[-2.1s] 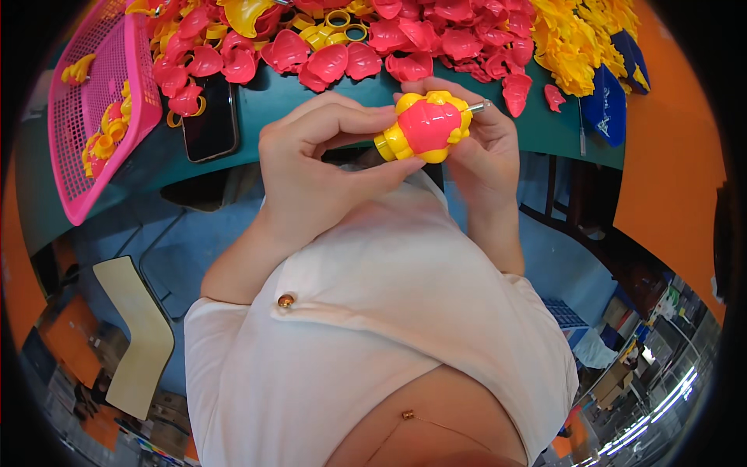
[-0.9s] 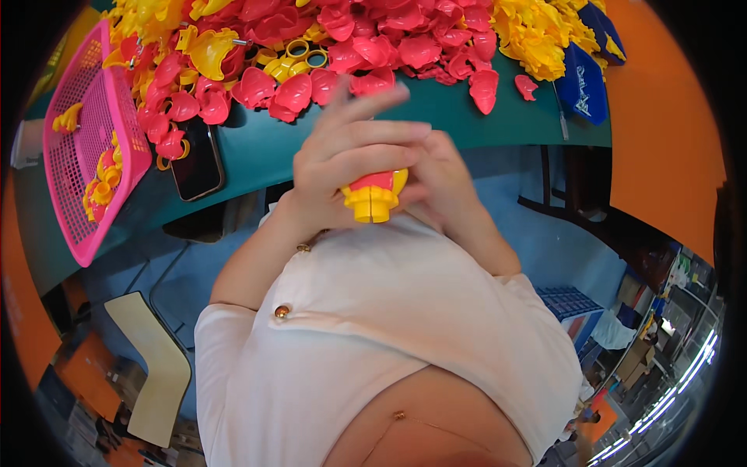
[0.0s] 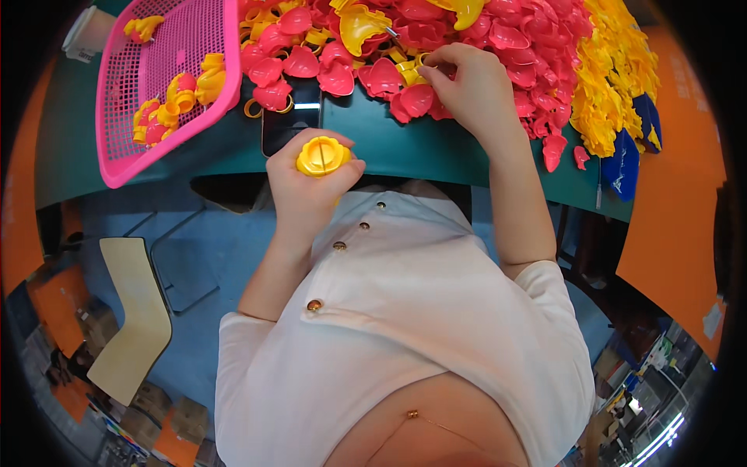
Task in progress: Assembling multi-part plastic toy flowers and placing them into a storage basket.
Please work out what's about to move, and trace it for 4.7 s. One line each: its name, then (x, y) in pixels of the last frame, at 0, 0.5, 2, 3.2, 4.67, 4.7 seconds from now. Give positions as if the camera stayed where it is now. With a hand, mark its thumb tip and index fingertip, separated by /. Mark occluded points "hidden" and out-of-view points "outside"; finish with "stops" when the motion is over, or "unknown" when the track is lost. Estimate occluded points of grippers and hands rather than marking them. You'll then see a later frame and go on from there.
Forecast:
assembled yellow and red toy: (322, 158) (376, 125) (176, 44) hidden hidden hidden
yellow plastic ring: (425, 61) (413, 75) (183, 24) hidden hidden hidden
yellow half shell with metal pin: hidden hidden hidden (473, 135) (452, 137) (452, 138)
left hand: (357, 162)/(348, 145) (403, 140)/(389, 122) (239, 28)/(187, 34) (463, 160)/(473, 105) (425, 115)/(451, 108) (425, 115)/(451, 109)
right hand: (427, 67)/(433, 54) (405, 80)/(412, 65) (476, 127)/(483, 74) (481, 135)/(484, 119) (460, 157)/(459, 145) (460, 157)/(459, 147)

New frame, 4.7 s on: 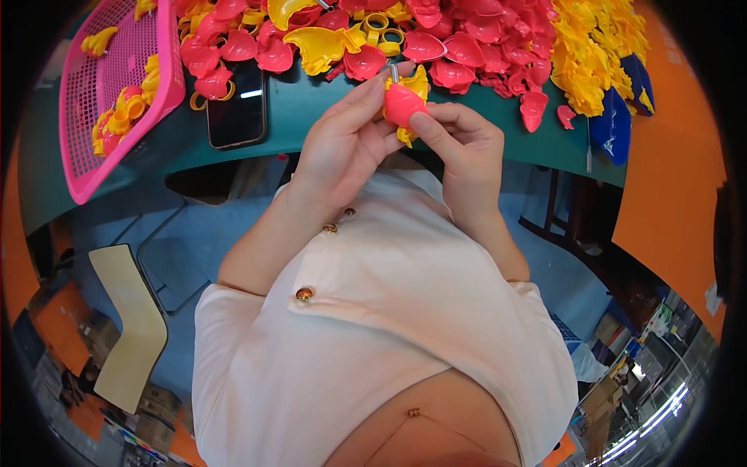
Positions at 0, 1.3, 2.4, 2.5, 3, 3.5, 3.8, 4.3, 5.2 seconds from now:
yellow half shell with metal pin: (409, 100) (439, 100) (419, 127) (418, 127) (416, 123) (429, 130) (432, 131) (433, 116) (383, 106)
red plastic petal cover: (404, 105) (420, 111) (405, 122) (404, 122) (393, 119) (407, 126) (410, 126) (408, 112) (360, 109)
small red toothed insert: hidden hidden (423, 100) (423, 103) (420, 101) (437, 110) (440, 110) (440, 93) (387, 84)
red plastic petal: (533, 110) (533, 110) (533, 110) (533, 110) (533, 110) (544, 116) (556, 112) stops
left hand: (373, 79)/(406, 69) (415, 88)/(431, 79) (410, 109)/(420, 104) (411, 113)/(419, 105) (402, 112)/(416, 106) (405, 111)/(427, 115) (413, 112)/(429, 113) (405, 95)/(423, 102) (358, 94)/(377, 92)
right hand: (417, 121)/(417, 109) (417, 133)/(424, 130) (440, 111)/(439, 102) (439, 117)/(438, 106) (518, 118)/(528, 98) (532, 117)/(552, 99) (559, 117)/(577, 109) (601, 119)/(604, 117) (543, 79)/(554, 71)

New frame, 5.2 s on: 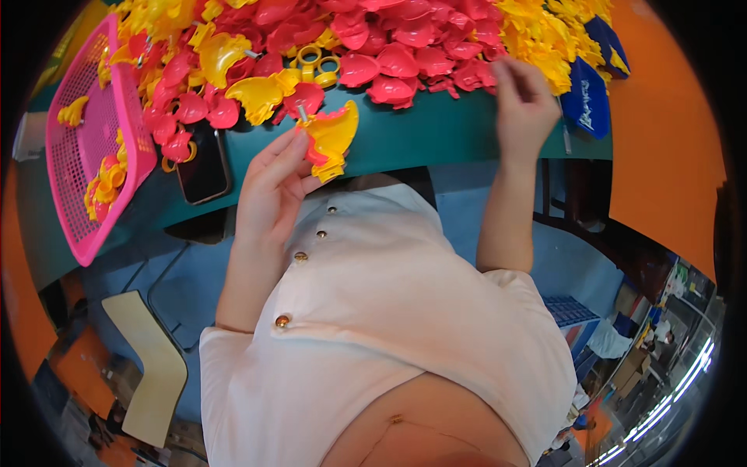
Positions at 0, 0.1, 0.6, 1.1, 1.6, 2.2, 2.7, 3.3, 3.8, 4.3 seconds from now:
yellow half shell with metal pin: (330, 138) (337, 138) (379, 141) (413, 143) (407, 129) (384, 153) (369, 118) (377, 113) stops
red plastic petal cover: (309, 146) (315, 144) (355, 145) (388, 143) (375, 128) (350, 149) (339, 124) (354, 114) (356, 111) (361, 107)
small red toothed insert: (330, 116) (336, 116) (380, 119) (421, 120) (413, 99) (392, 129) (369, 83) (378, 75) (378, 74) (382, 70)
yellow half shell: hidden hidden hidden hidden (428, 86) (412, 112) (441, 103) (428, 111) (424, 109) (420, 107)
left hand: (302, 133)/(324, 125) (306, 133)/(327, 123) (346, 133)/(364, 124) (389, 131)/(404, 126) (374, 122)/(388, 83) (338, 139)/(379, 113) (334, 112)/(358, 99) (345, 105)/(360, 88) (359, 104)/(370, 86) (367, 98)/(368, 80)
right hand: (495, 69)/(507, 57) (548, 59)/(558, 56) (521, 28)/(535, 26) (556, 32)/(563, 29) (454, 111)/(451, 80) (457, 153)/(393, 78) (445, 170)/(467, 63) (421, 174)/(446, 65) unknown

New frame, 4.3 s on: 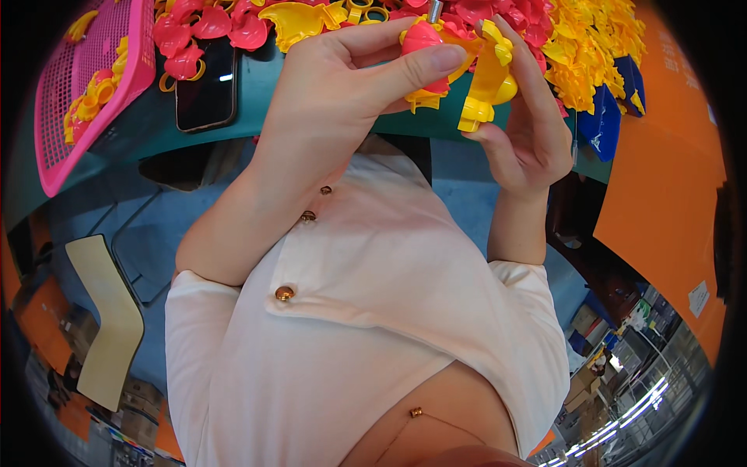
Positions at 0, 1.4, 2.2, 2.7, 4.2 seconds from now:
yellow half shell with metal pin: (441, 65) (432, 78) (240, 140) (315, 95) (104, 55)
red plastic petal cover: (425, 56) (437, 80) (252, 118) hidden hidden
yellow half shell: (489, 75) (446, 103) (251, 146) (327, 95) (114, 55)
yellow plastic ring: (376, 17) (376, 17) (376, 17) (391, 15) hidden
left hand: (444, 47)/(433, 34) (412, 119)/(403, 44) (301, 116)/(290, 98) (340, 108)/(329, 96) (125, 27)/(93, 45)
right hand: (465, 128)/(518, 45) (446, 123)/(474, 57) (360, 98)/(352, 79) (394, 33)/(401, 18) (340, 27)/(351, 6)

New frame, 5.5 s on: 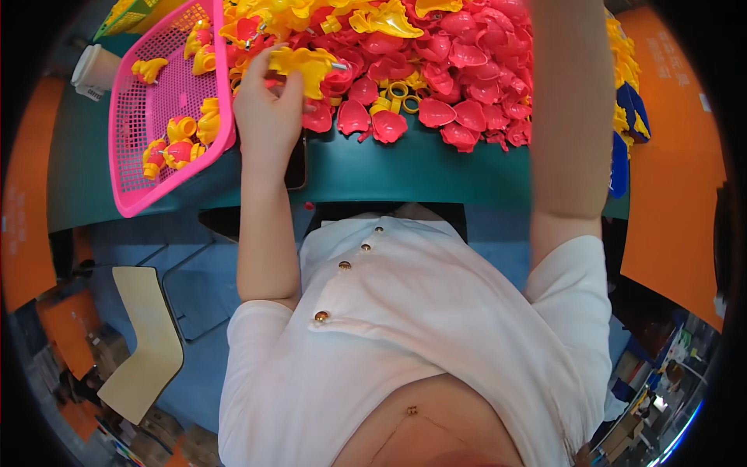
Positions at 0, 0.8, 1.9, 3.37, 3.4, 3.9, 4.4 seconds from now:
yellow half shell with metal pin: (303, 67) (356, 137) (341, 108) hidden hidden hidden hidden
yellow half shell with metal pin: hidden hidden (445, 161) (420, 143) stops
yellow half shell with metal pin: hidden hidden (284, 104) (284, 104) (284, 104) (291, 119) (335, 101)
yellow half shell: hidden hidden hidden hidden hidden (383, 51) (432, 136)
small metal pin: hidden hidden hidden hidden hidden (373, 49) (429, 140)
left hand: (297, 75)/(283, 50) (354, 141)/(370, 130) (370, 108)/(351, 92) unknown

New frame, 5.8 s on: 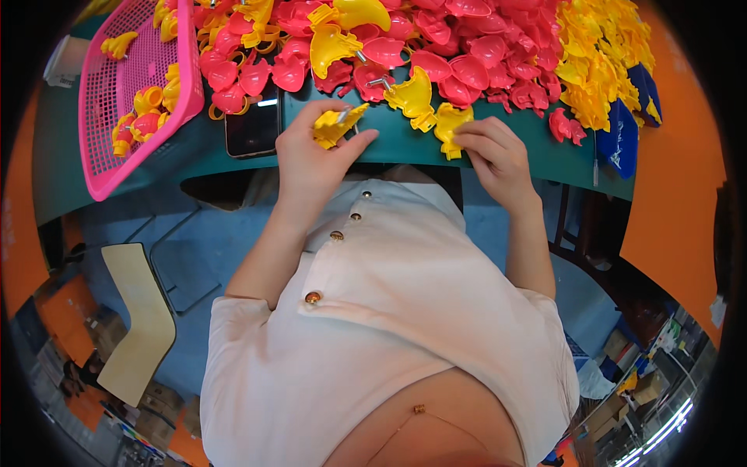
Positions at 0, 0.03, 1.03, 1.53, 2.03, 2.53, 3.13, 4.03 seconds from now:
yellow half shell with metal pin: (337, 125) (341, 126) (223, 162) (203, 182) (350, 167) (398, 153) (403, 139) (434, 132)
small metal pin: hidden hidden (358, 133) (274, 169) (451, 127) (486, 115) (495, 130) (495, 130)
left hand: (363, 125)/(347, 114) (364, 128)/(348, 115) (253, 141)/(236, 140) (209, 168)/(207, 164) (327, 137)/(355, 136) (385, 117)/(409, 119) (369, 105)/(407, 111) (425, 97)/(449, 107)
right hand: (470, 150)/(461, 143) (469, 147)/(461, 139) (370, 132)/(358, 119) (286, 166)/(270, 157) (460, 127)/(454, 116) (494, 114)/(492, 103) (509, 122)/(514, 113) (528, 103)/(524, 93)

